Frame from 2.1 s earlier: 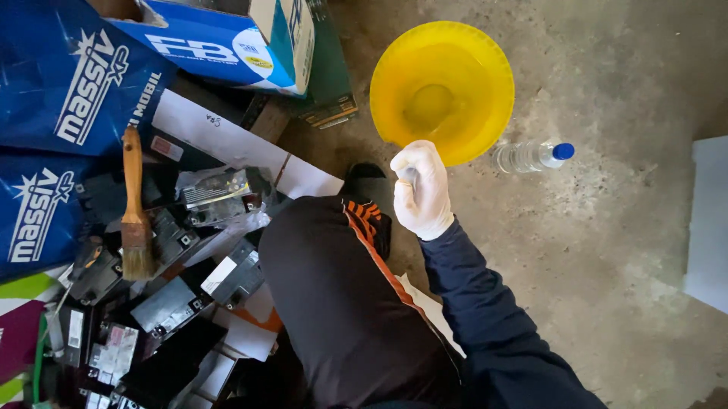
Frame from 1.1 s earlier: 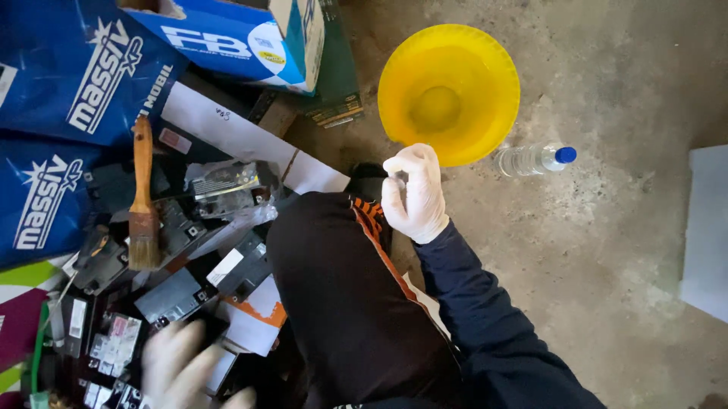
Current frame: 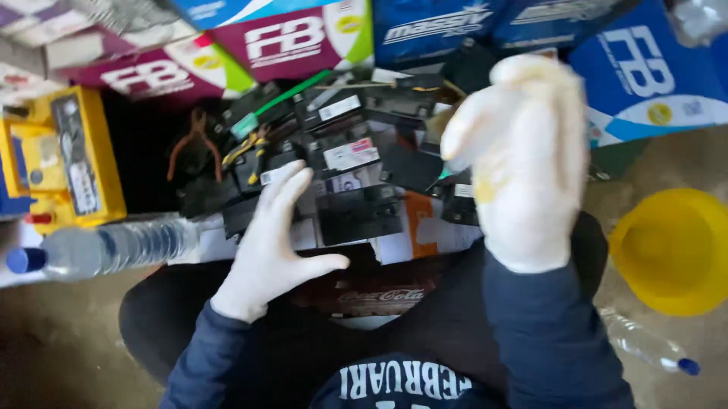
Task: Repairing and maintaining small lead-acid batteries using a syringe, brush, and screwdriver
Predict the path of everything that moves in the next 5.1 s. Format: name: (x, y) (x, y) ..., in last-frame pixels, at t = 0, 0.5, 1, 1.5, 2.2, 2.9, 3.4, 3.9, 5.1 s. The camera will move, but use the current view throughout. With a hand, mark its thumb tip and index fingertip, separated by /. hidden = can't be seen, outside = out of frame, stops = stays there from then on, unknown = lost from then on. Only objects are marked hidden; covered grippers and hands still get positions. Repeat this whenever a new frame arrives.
clear syringe with green needle hub: (457, 162) (385, 161) (394, 163) (397, 161) (397, 153) (378, 147) (391, 130) (399, 139) (393, 152)
left hand: (346, 267)/(311, 176) (349, 242)/(333, 180) (356, 246)/(341, 178) stops
right hand: (545, 106)/(504, 84) (413, 113)/(391, 103) (416, 123)/(395, 103) (416, 121)/(402, 128) (415, 114)/(395, 127) (382, 112)/(376, 120) (401, 113)/(387, 127) (419, 103)/(398, 144) (442, 112)/(386, 171)

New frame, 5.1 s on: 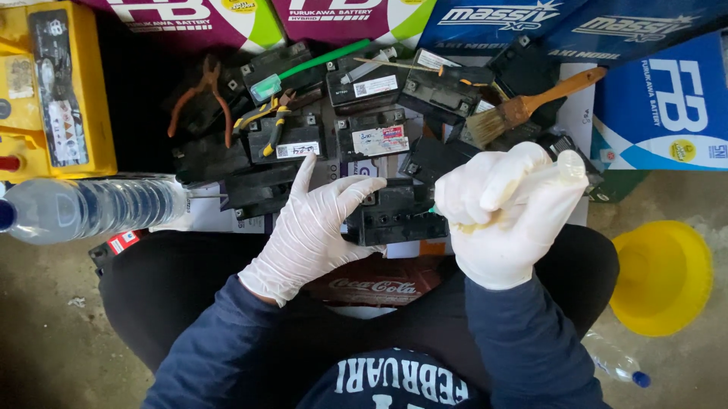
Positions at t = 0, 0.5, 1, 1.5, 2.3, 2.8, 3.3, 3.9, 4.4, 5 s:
clear syringe with green needle hub: (500, 191) (430, 202) (438, 192) (440, 192) (719, 259) outside (694, 318) (683, 309) (678, 307) (674, 302)
left hand: (379, 256)/(382, 181) (375, 252)/(372, 183) (370, 248)/(371, 182) (370, 251)/(370, 182) (503, 294)/(502, 239) outside (669, 344)/(681, 343) (688, 333)/(677, 323) (691, 327)/(680, 309) (678, 323)/(672, 305)
right hand: (577, 164)/(484, 210) (474, 187)/(415, 188) (457, 169)/(423, 181) (472, 181)/(435, 163) (679, 274)/(686, 284) (718, 350)/(717, 344) (644, 299)/(692, 313) (616, 309)/(652, 294) (623, 303)/(643, 292) (620, 302)/(635, 293)

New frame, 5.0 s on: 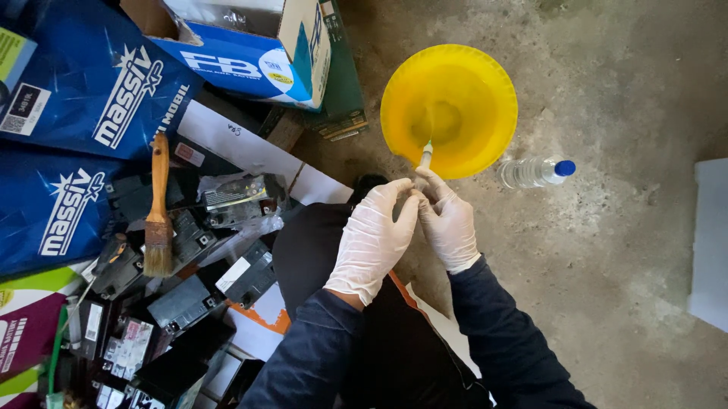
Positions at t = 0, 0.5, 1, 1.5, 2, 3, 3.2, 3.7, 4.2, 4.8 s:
clear syringe with green needle hub: (425, 162) (424, 166) (399, 164) (132, 300) outside (128, 333) (123, 342) (120, 351) stops
left hand: (416, 197)/(409, 181) (415, 199)/(408, 183) (389, 212)/(378, 184) (130, 347)/(152, 303) outside (135, 352)/(117, 350) (134, 355)/(102, 350) outside outside outside
right hand: (417, 195)/(421, 172) (420, 188)/(422, 171) (404, 204)/(404, 178) (199, 351)/(152, 311) (38, 378)/(3, 348) (161, 198)/(156, 165) (183, 202)/(174, 170) (129, 257)/(100, 237) (119, 261)/(90, 245) (140, 195)/(115, 169)

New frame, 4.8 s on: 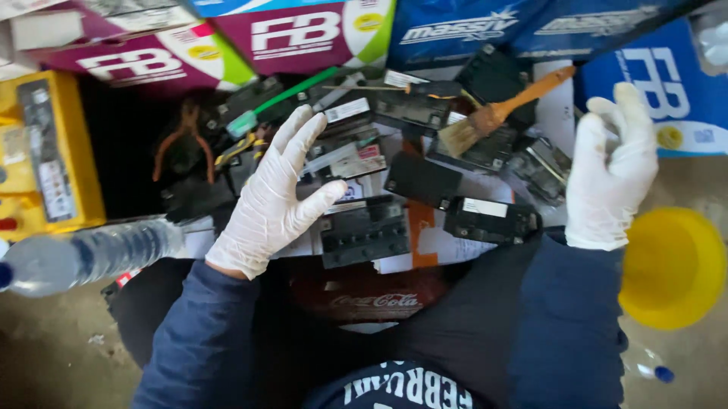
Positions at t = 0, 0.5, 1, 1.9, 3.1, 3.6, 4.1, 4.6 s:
wooden-handled paintbrush: (503, 110) (503, 110) (503, 110) (503, 110) (503, 110) (490, 100) (487, 100) (516, 100)
left hand: (341, 187)/(321, 117) (366, 164)/(365, 117) (363, 164)/(360, 126) (358, 159)/(361, 123) (350, 227)/(348, 182) (344, 236)/(337, 189) (341, 227)/(332, 174) (339, 223)/(324, 170)
right hand: (595, 119)/(621, 88) (626, 143)/(652, 110) (624, 155)/(649, 126) (521, 99)/(536, 89) (394, 196)/(384, 172) (538, 104)/(511, 59) (495, 104)/(492, 84) (525, 119)/(501, 119)

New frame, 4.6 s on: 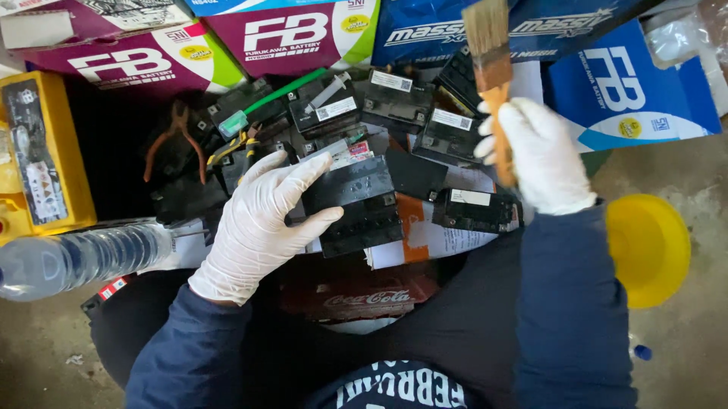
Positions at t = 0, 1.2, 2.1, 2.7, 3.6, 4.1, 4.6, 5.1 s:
wooden-handled paintbrush: (496, 93) (459, 102) (452, 100) (451, 106) (465, 106) (509, 87) (465, 99) (472, 99)
flat black battery cover: (349, 185) (352, 183) (354, 182) (357, 183) (394, 217) (387, 213) (396, 240) (393, 242)
left hand: (338, 210)/(324, 157) (341, 208)/(328, 156) (343, 209)/(332, 153) (347, 211)/(335, 152) (368, 230)/(392, 164) (351, 229)/(375, 157) (352, 250)/(391, 165) (361, 256)/(383, 160)
right hand: (506, 108)/(484, 110) (464, 126)/(439, 100) (448, 143)/(431, 111) (433, 153)/(431, 110) (421, 148)/(427, 113) (466, 125)/(472, 90) (432, 144)/(433, 104) (435, 138)/(446, 104)

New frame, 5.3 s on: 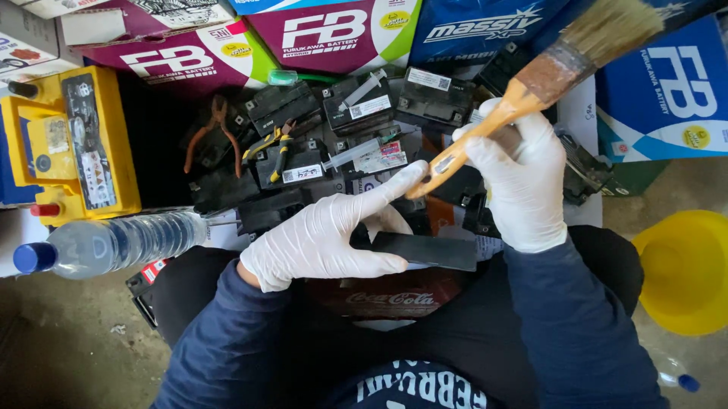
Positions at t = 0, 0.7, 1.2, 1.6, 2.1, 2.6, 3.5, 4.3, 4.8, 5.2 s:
wooden-handled paintbrush: (514, 102) (558, 80) (473, 114) (469, 123) stops
flat black battery cover: (424, 251) (413, 223) (376, 161) (377, 180) (388, 211) (381, 217) (392, 227) (429, 179) (392, 230) (389, 233)
left hand: (401, 267)/(419, 166) (390, 239)/(400, 155) (369, 191)/(352, 118) (366, 202)/(353, 137) (379, 230)/(378, 169) (375, 235)/(370, 175) (361, 247)/(361, 208) (304, 201)/(296, 156) (341, 231)/(339, 187) (347, 235)/(343, 187)
right hand: (471, 140)/(486, 109) (519, 108)/(539, 78) (482, 135)/(490, 111) (470, 148)/(490, 105) (408, 232)/(401, 178) (404, 235)/(398, 176) (414, 231)/(418, 201) (466, 183)/(468, 159) (427, 222)/(419, 199) (421, 227)/(417, 203)

